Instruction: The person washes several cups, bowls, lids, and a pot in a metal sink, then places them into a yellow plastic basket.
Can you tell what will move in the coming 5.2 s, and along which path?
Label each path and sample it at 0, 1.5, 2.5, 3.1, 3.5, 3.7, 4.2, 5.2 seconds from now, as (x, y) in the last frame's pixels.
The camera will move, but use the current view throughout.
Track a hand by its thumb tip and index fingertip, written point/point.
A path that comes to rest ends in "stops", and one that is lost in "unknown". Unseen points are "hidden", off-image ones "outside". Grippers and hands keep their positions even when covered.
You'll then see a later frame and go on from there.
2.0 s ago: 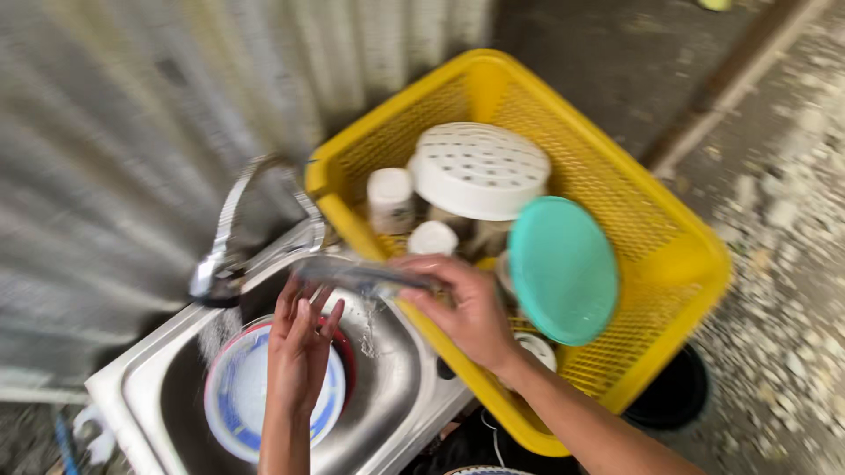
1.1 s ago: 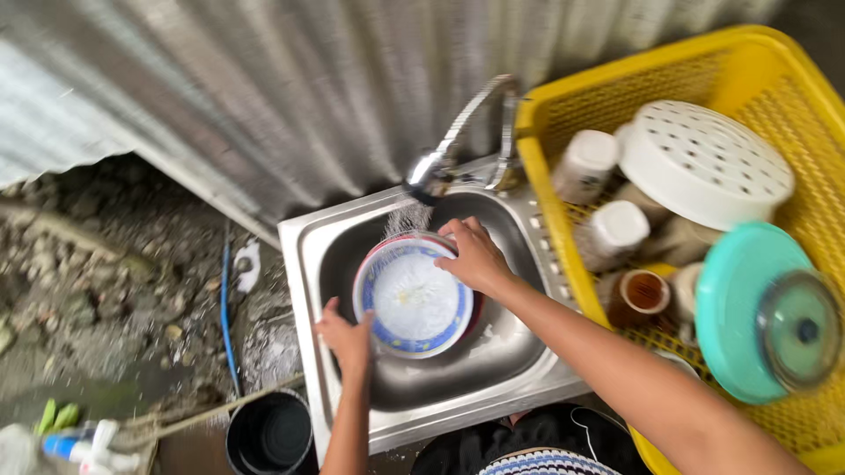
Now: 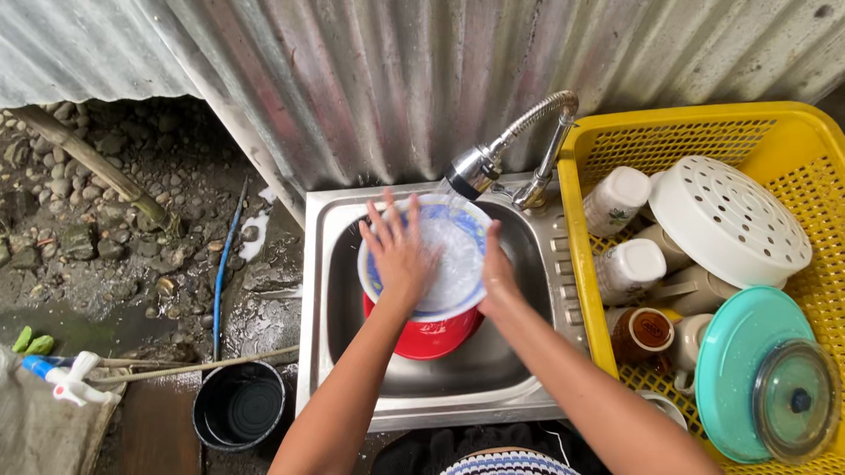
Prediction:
white bowl with blue rim: (433, 257) (419, 271) (432, 230) (411, 238) (402, 256) (413, 258) (412, 261) (678, 199)
left hand: (432, 248)/(400, 206) (447, 288)/(450, 257) (423, 219)/(408, 191) (412, 278)/(426, 258) (451, 244)/(425, 205) (433, 256)/(422, 215) (441, 283)/(445, 250) (553, 262)/(573, 243)
right hand: (499, 221)/(469, 229) (479, 235)/(443, 238) (414, 171)/(407, 153) (470, 205)/(438, 219) (467, 222)/(445, 223) (480, 220)/(447, 226) (473, 237)/(442, 238) (634, 266)/(708, 185)

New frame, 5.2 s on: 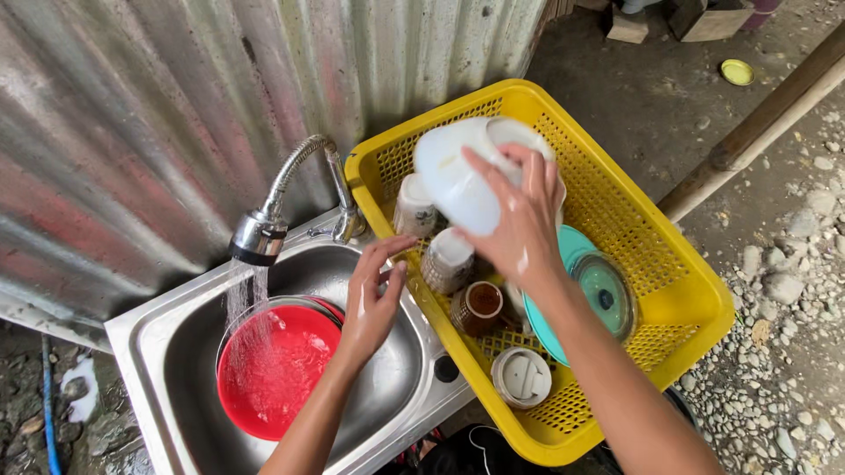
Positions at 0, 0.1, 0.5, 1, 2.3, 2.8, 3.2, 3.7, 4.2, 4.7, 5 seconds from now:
white bowl with blue rim: (465, 175) (491, 168) (497, 147) stops
black bowl with red inside: (280, 369) (280, 369) (297, 355) (283, 351) (292, 332) (240, 323) (262, 341) (246, 310) (286, 322) (264, 325) (226, 312)
left hand: (400, 267)/(408, 244) (378, 268)/(384, 247) (273, 389)/(239, 367) (237, 354)/(222, 339) (336, 325)/(326, 298) (326, 332)/(310, 289) (242, 303)/(250, 285) (285, 308)/(274, 284) (324, 321)/(311, 285) (344, 329)/(321, 293) (324, 332)/(291, 291)
right hand: (456, 243)/(467, 160) (459, 216)/(469, 144) (333, 334)/(331, 280) (326, 280)/(317, 299) (339, 275)/(321, 287) (304, 254)/(282, 260) (255, 284)/(246, 277) (288, 257)/(279, 271) (333, 266)/(317, 279) (337, 273)/(317, 285) (314, 245)/(282, 258)

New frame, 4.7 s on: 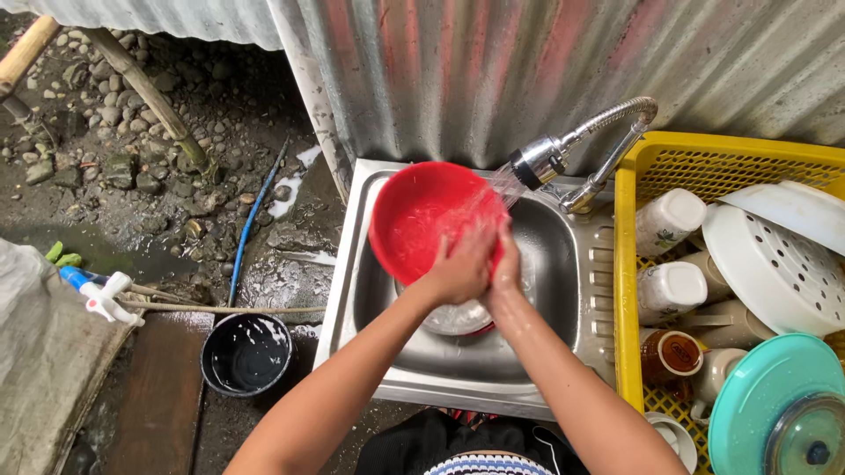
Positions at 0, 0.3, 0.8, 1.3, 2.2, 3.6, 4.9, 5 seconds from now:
black bowl with red inside: (436, 224) (423, 195) (476, 257) (718, 378) (767, 426) stops
large metal lid with black knob: (458, 317) (458, 317) (458, 317) (458, 317) (449, 269) (446, 219) (722, 225) (733, 230)
black bowl with red inside: (496, 315) (496, 315) (496, 315) (496, 315) (496, 315) (496, 315) (460, 276) (457, 267)
left hand: (487, 272)/(486, 229) (476, 262)/(476, 211) (416, 221)/(436, 226) (698, 328)/(707, 329) (390, 285)/(387, 262) (474, 293)/(492, 245) (452, 244)/(424, 218) (421, 263)/(393, 239)
right hand: (514, 222)/(482, 221) (513, 185)/(474, 180) (494, 220)/(526, 196) (814, 383)/(843, 371) (491, 258)/(502, 233) (520, 213)/(488, 213) (802, 231)/outside (710, 237)/(773, 220)

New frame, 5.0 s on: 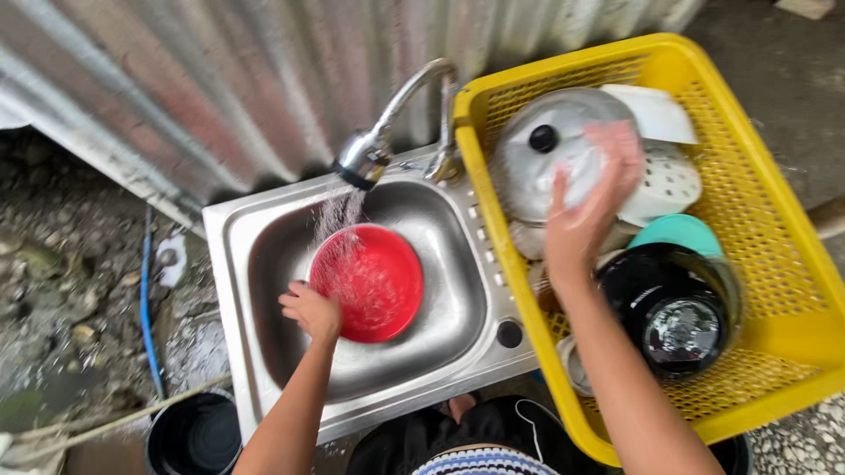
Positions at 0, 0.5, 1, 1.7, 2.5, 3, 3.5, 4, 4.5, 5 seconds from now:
black bowl with red inside: (366, 282) (366, 293) (326, 254) (354, 273) (339, 262) (371, 253) (341, 265) (330, 228) (439, 239) (530, 156)
left hand: (336, 289)/(297, 278) (315, 311)/(305, 293) (358, 244)/(325, 208) (385, 290)/(386, 249) (274, 259)/(291, 245) (376, 286)/(358, 285) (369, 278)/(369, 265) (362, 278)/(364, 241) (371, 256)/(386, 248) (400, 238)/(390, 216)
right hand: (551, 180)/(590, 148) (395, 279)/(413, 249) (377, 212)/(359, 223) (407, 229)/(397, 237) (344, 191)/(348, 192) (412, 203)/(386, 219) (386, 228)/(361, 230) (410, 189)/(372, 198) (438, 279)/(491, 198) (528, 164)/(558, 123)

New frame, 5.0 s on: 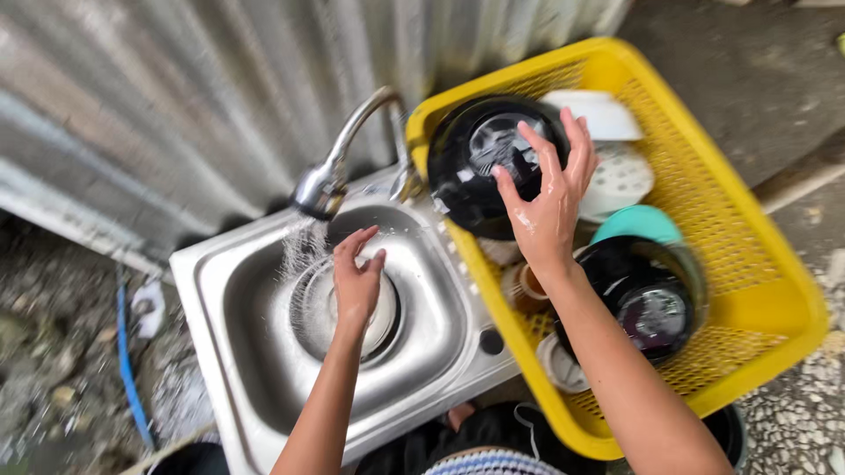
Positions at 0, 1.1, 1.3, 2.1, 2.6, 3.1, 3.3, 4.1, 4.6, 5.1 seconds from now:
black bowl with red inside: (499, 165) (550, 189) stops
small metal lid: (337, 310) (371, 313) (372, 320) (344, 268) (450, 204) (497, 143) stops
small metal pot: (383, 346) (383, 346) (383, 346) (383, 346) (383, 346) (358, 307) (352, 308) (356, 297) (323, 288) (338, 298)
left hand: (384, 256)/(372, 236) (340, 344)/(317, 335) (357, 338)/(339, 334) (268, 289)/(311, 282) (350, 270)/(368, 257) (317, 308)/(287, 311) (336, 339)/(319, 330) (338, 342)/(321, 323) (276, 284)/(290, 278) (286, 320)/(283, 296)
right hand: (493, 175)/(516, 133) (385, 315)/(395, 290) (370, 339)/(376, 301) (333, 278)/(328, 261) (473, 211)/(479, 184) (429, 211)/(451, 169) (361, 307)/(363, 262) (336, 330)/(318, 306) (346, 271)/(341, 268) (414, 252)/(393, 263)

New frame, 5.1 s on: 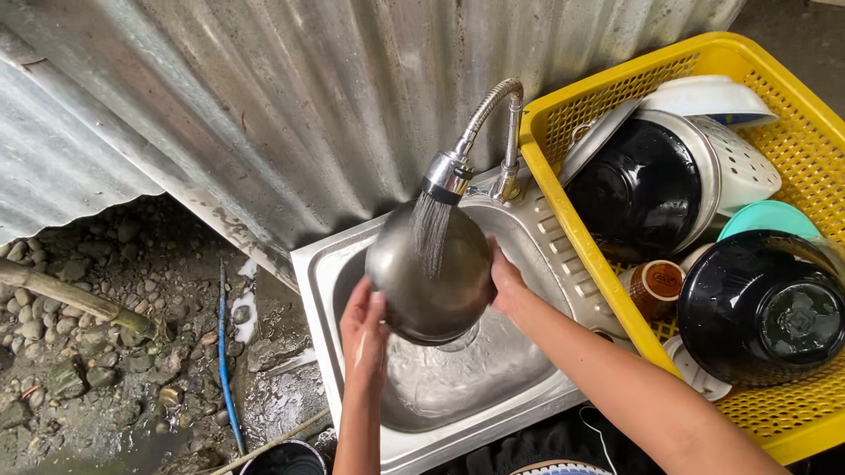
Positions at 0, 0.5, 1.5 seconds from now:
small metal pot: (430, 270) (419, 273) (629, 125)
left hand: (381, 290)/(374, 270) (439, 255)/(429, 223) (443, 210)/(449, 205)
right hand: (488, 240)/(466, 252) (466, 217)/(450, 232) (616, 169)/(680, 117)

